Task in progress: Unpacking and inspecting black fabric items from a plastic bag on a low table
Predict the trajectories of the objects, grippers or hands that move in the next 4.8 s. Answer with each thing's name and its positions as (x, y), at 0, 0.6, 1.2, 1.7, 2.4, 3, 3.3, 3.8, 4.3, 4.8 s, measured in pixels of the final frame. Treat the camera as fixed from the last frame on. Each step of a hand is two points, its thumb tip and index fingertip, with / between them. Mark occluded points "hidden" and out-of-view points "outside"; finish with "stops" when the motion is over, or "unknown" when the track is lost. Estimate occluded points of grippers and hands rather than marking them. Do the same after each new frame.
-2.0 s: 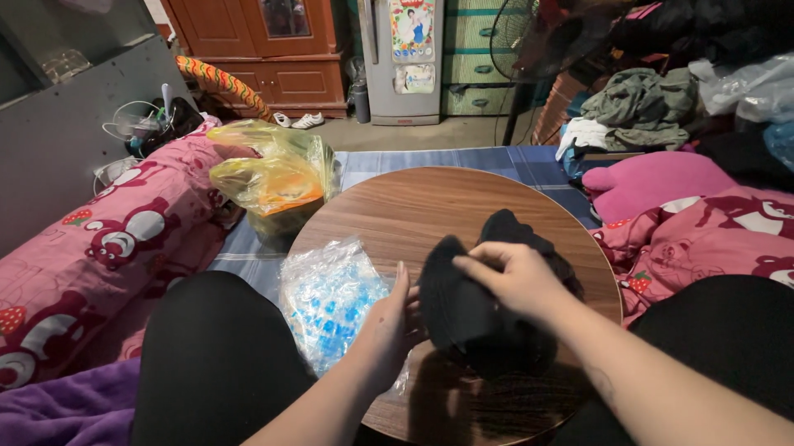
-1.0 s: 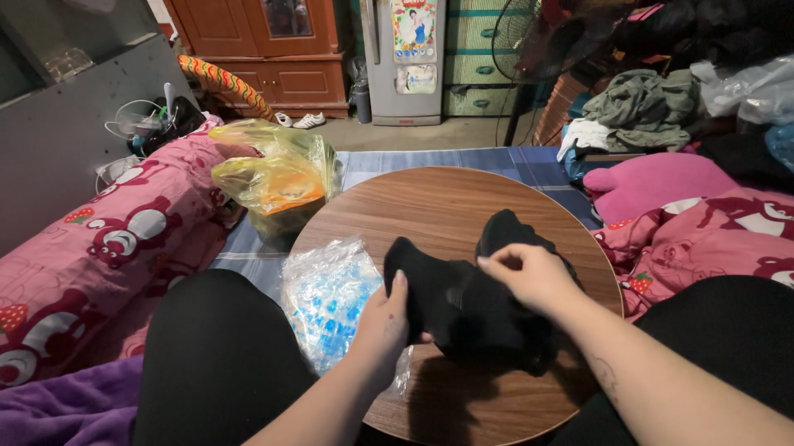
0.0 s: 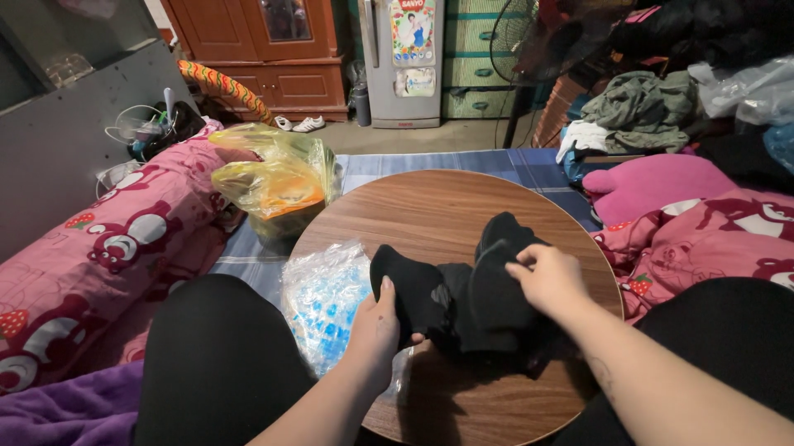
stack of black face masks: (409, 291) (419, 302) (445, 306) (445, 307) (426, 280) (388, 274) (396, 277) (400, 281) (409, 288) (433, 307)
black face mask: (502, 292) (449, 300) (450, 306) hidden hidden hidden hidden hidden hidden hidden
black face mask: hidden hidden hidden hidden hidden (482, 314) (484, 314) (497, 285) (451, 284) (445, 298)
left hand: (383, 276)/(409, 293) (394, 267)/(438, 268) (437, 281)/(456, 287) (438, 283)/(453, 289) (410, 267)/(426, 281) (368, 266)/(386, 273) (377, 268)/(396, 277) (382, 272)/(400, 291) (412, 270)/(433, 282) (388, 263)/(452, 269)
right hand: (508, 268)/(517, 264) (454, 268)/(446, 260) (447, 277)/(443, 263) (446, 280)/(444, 266) (447, 286)/(477, 295) (479, 327)/(499, 283) (485, 311)/(507, 292) (506, 255)/(512, 256) (460, 255)/(464, 255) (446, 276)/(451, 270)

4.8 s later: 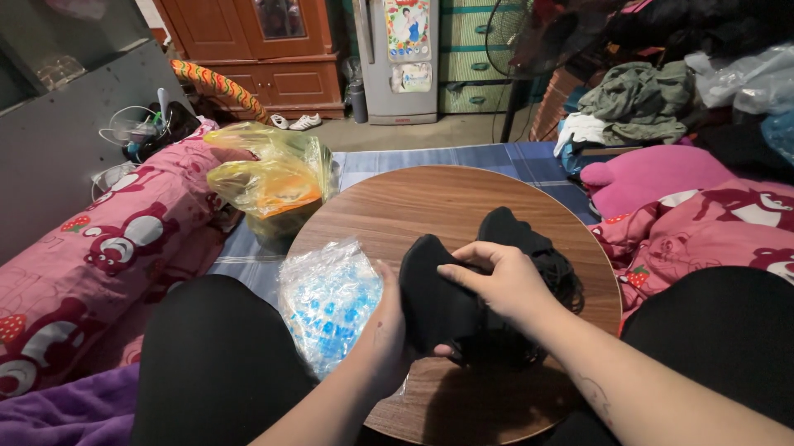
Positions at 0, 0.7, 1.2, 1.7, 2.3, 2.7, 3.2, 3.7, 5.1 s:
stack of black face masks: (428, 304) (438, 302) (394, 271) (384, 271) (395, 276) (396, 278) (399, 284) (416, 298) (444, 319)
black face mask: hidden hidden hidden (478, 306) (479, 309) (489, 289) (454, 268) (437, 294) hidden
left hand: (382, 260)/(447, 266) (432, 281)/(442, 297) (377, 262)/(394, 276) (370, 264)/(384, 272) (379, 268)/(396, 278) (381, 269)/(399, 282) (380, 259)/(413, 276) (375, 260)/(434, 267) (440, 290)/(445, 306)
right hand: (441, 273)/(446, 266) (440, 274)/(427, 255) (457, 280)/(460, 267) (475, 335)/(488, 281) (478, 304)/(499, 280) (498, 267)/(508, 263) (468, 244)/(469, 233) (440, 269)/(442, 262) (431, 279)/(419, 260)

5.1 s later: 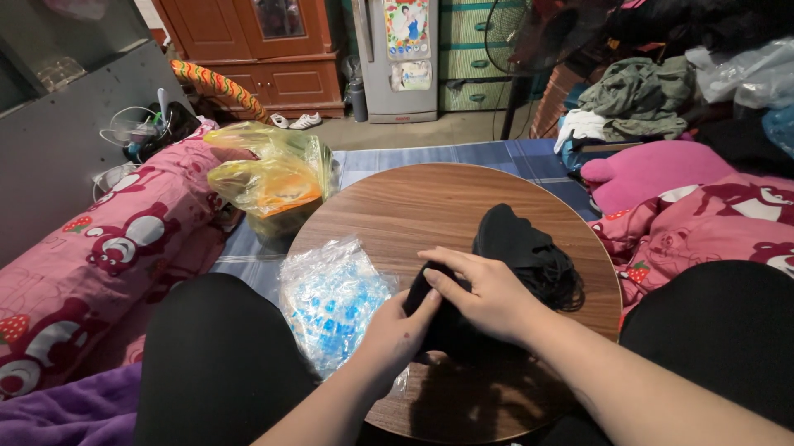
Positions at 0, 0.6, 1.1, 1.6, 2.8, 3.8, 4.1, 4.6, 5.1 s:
stack of black face masks: (444, 316) (408, 276) (400, 274) (410, 278) (408, 288) (429, 298) (436, 298) (438, 304) (423, 284)
black face mask: hidden hidden (477, 309) (479, 310) (474, 241) (434, 290) (438, 298) hidden hidden
left hand: (440, 287)/(445, 303) (384, 254)/(404, 272) (379, 255)/(404, 274) (392, 260)/(414, 286) (390, 262)/(411, 281) (420, 265)/(446, 271) (429, 275)/(447, 284) (438, 290)/(443, 308) (412, 264)/(428, 289)
right hand: (432, 276)/(419, 257) (461, 285)/(455, 263) (473, 308)/(495, 274) (478, 317)/(500, 285) (497, 210)/(499, 197) (441, 269)/(434, 249) (441, 267)/(439, 242) (423, 286)/(416, 250) (446, 290)/(437, 257)

